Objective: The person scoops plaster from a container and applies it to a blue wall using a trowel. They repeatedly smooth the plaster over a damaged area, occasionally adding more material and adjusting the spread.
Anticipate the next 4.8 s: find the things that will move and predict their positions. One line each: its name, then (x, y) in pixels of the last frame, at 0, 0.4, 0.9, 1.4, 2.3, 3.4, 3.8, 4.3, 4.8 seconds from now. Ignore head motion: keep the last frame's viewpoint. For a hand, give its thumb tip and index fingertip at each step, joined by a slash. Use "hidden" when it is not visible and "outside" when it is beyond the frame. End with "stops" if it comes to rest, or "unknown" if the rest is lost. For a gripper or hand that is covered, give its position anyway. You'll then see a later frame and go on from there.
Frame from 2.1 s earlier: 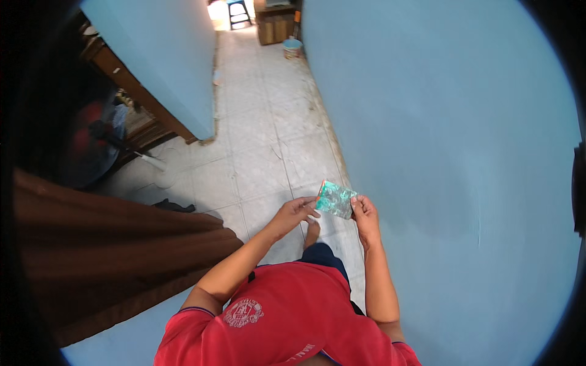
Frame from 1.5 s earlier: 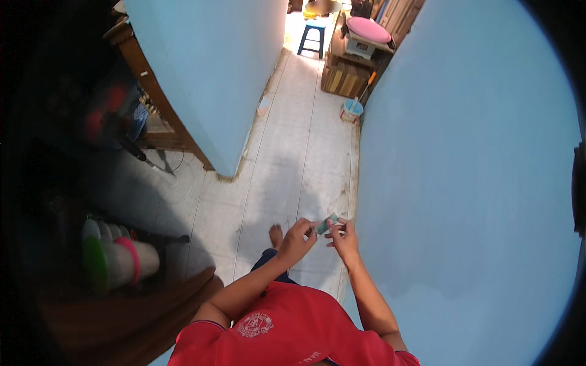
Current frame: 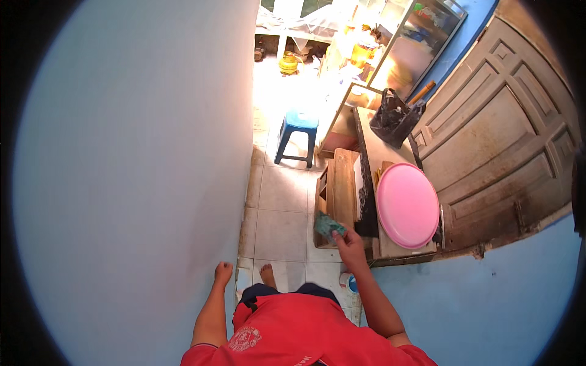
green plastic scraper: (329, 227) (333, 173) (349, 71) (368, 51) hidden outside outside outside outside
left hand: (230, 264)/(226, 266) (242, 169)/(240, 170) (257, 75)/(258, 75) (321, 68)/(323, 67) (311, 54)/(310, 55) outside outside outside outside
right hand: (334, 233)/(334, 225) (337, 175)/(336, 174) (352, 72)/(352, 72) (371, 51)/(374, 52) outside outside outside outside outside

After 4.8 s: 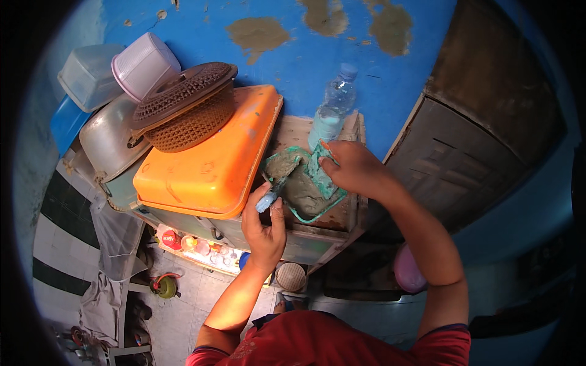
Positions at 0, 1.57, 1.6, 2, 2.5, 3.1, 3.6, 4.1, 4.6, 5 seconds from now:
green plastic scraper: (321, 169) (325, 173) (326, 172) (353, 157) outside outside outside hidden outside outside
blue-handled putty knife: (275, 189) (276, 192) (276, 191) (285, 197) (299, 204) (308, 214) (315, 218) (310, 215) (306, 208) (297, 210)
left hand: (278, 203)/(267, 187) (277, 206)/(265, 188) (277, 206)/(266, 188) (292, 215)/(281, 193) (308, 225)/(299, 200) (313, 230)/(308, 206) (316, 232)/(313, 210) (313, 231)/(309, 213) (311, 234)/(307, 205) (307, 244)/(296, 213)
right hand: (321, 161)/(331, 159) (324, 159)/(325, 166) (327, 158)/(327, 164) (358, 143)/(354, 149) outside outside outside unknown

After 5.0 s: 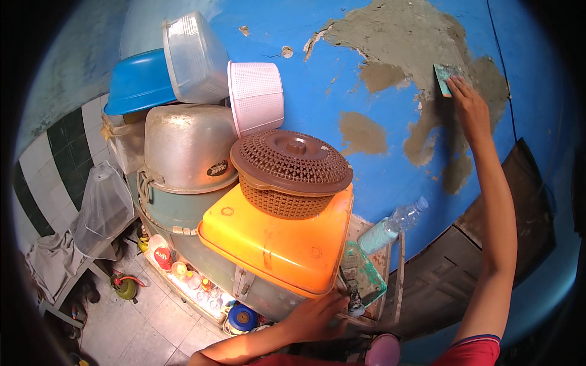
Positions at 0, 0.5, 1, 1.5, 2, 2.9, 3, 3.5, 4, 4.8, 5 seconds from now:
green plastic scraper: (446, 79) (456, 97) (449, 90) (449, 86) (451, 83) (450, 87) (450, 86) (449, 87) (453, 86) (423, 10) (424, 35)
brown lidded woven basket: (291, 172) (291, 172) (293, 171) (304, 175) (285, 95) (258, 20) (257, 32) (233, 54) stops
left hand: (344, 323)/(349, 298) (236, 169)/(241, 188) (258, 166)/(262, 174) (251, 165)/(255, 168) (209, 59)/(212, 67) outside outside/(249, 7) (251, 60)/(242, 73) (233, 71)/(225, 85) (311, 315)/(309, 310) (316, 314)/(313, 311)
right hand: (460, 96)/(451, 79) (468, 113)/(462, 96) (458, 105)/(453, 88) (459, 103)/(454, 85) (457, 99)/(455, 83) (456, 103)/(454, 87) (457, 102)/(454, 86) (456, 103)/(454, 87) (459, 102)/(454, 85) (433, 22)/(421, 8) (431, 51)/(422, 37)

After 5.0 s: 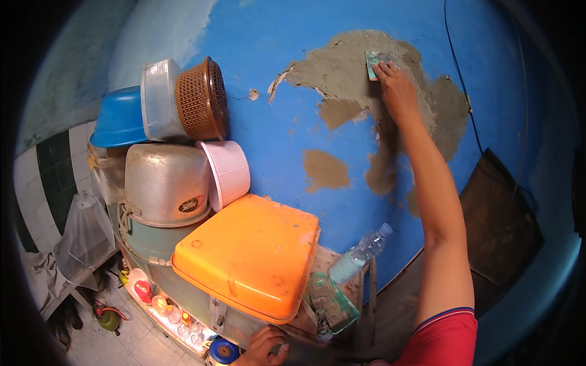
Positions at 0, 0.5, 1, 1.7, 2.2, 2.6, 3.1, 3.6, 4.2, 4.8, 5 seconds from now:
green plastic scraper: (378, 64) (372, 35) (366, 74) (352, 52) (339, 77) (329, 38) (342, 20) (298, 56) (311, 41) (340, 42) (320, 59)
left hand: (288, 343)/(284, 340) (292, 340)/(291, 338) (293, 344)/(292, 337) (299, 344)/(294, 340) stops
right hand: (386, 79)/(376, 66) (383, 46)/(372, 32) (378, 87)/(366, 70) (363, 63)/(352, 50) (353, 83)/(338, 71) (337, 49)/(331, 43) (350, 25)/(348, 24) (304, 65)/(302, 63) (317, 48)/(315, 46) (351, 55)/(343, 40) (327, 77)/(319, 60)

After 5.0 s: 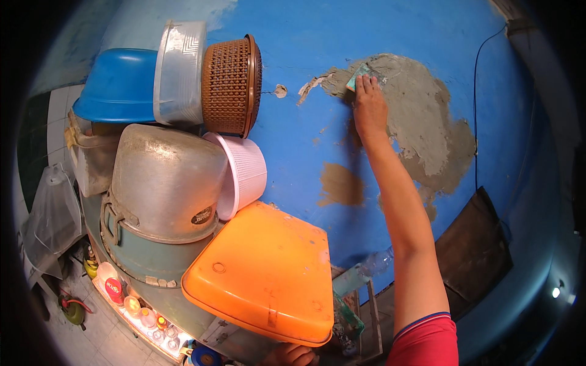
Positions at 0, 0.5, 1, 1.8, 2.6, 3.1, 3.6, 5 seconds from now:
green plastic scraper: (359, 77) (378, 62) (370, 55) (351, 91) (367, 103) (389, 105) (387, 139) (420, 146)
right hand: (362, 96)/(358, 77) (382, 78)/(378, 64) (380, 67)/(375, 53) (356, 110)/(351, 91) (375, 117)/(366, 100) (398, 118)/(389, 103) (396, 148)/(385, 135) (436, 158)/(422, 144)

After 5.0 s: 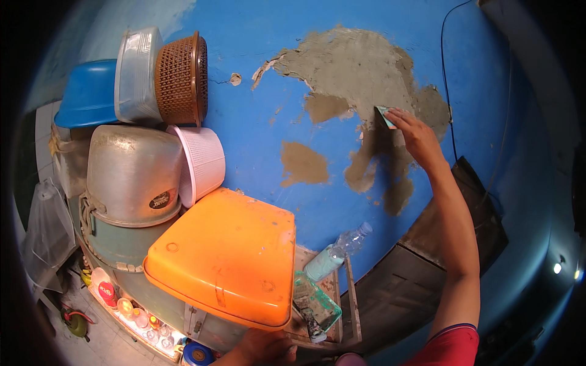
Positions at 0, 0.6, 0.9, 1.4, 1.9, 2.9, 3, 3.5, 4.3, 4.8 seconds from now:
green plastic scraper: (386, 116) (386, 116) (367, 49) (387, 135) (404, 151) (409, 116) (407, 125) (410, 122) (388, 162) (358, 281)
left hand: (286, 349)/(282, 344) (285, 349)/(280, 344) (289, 344)/(283, 342) (289, 342)/(283, 341) (288, 342)/(283, 340) (286, 342)/(280, 340) (286, 343)/(280, 340) (285, 343)/(280, 341) (287, 343)/(285, 339) (289, 345)/(285, 324)
right hand: (407, 126)/(388, 113) (403, 124)/(384, 108) (386, 62)/(367, 45) (404, 146)/(387, 132) (417, 157)/(403, 142) (417, 131)/(407, 114) (416, 140)/(406, 123) (416, 139)/(409, 120) (396, 177)/(385, 159) (365, 283)/(366, 279)

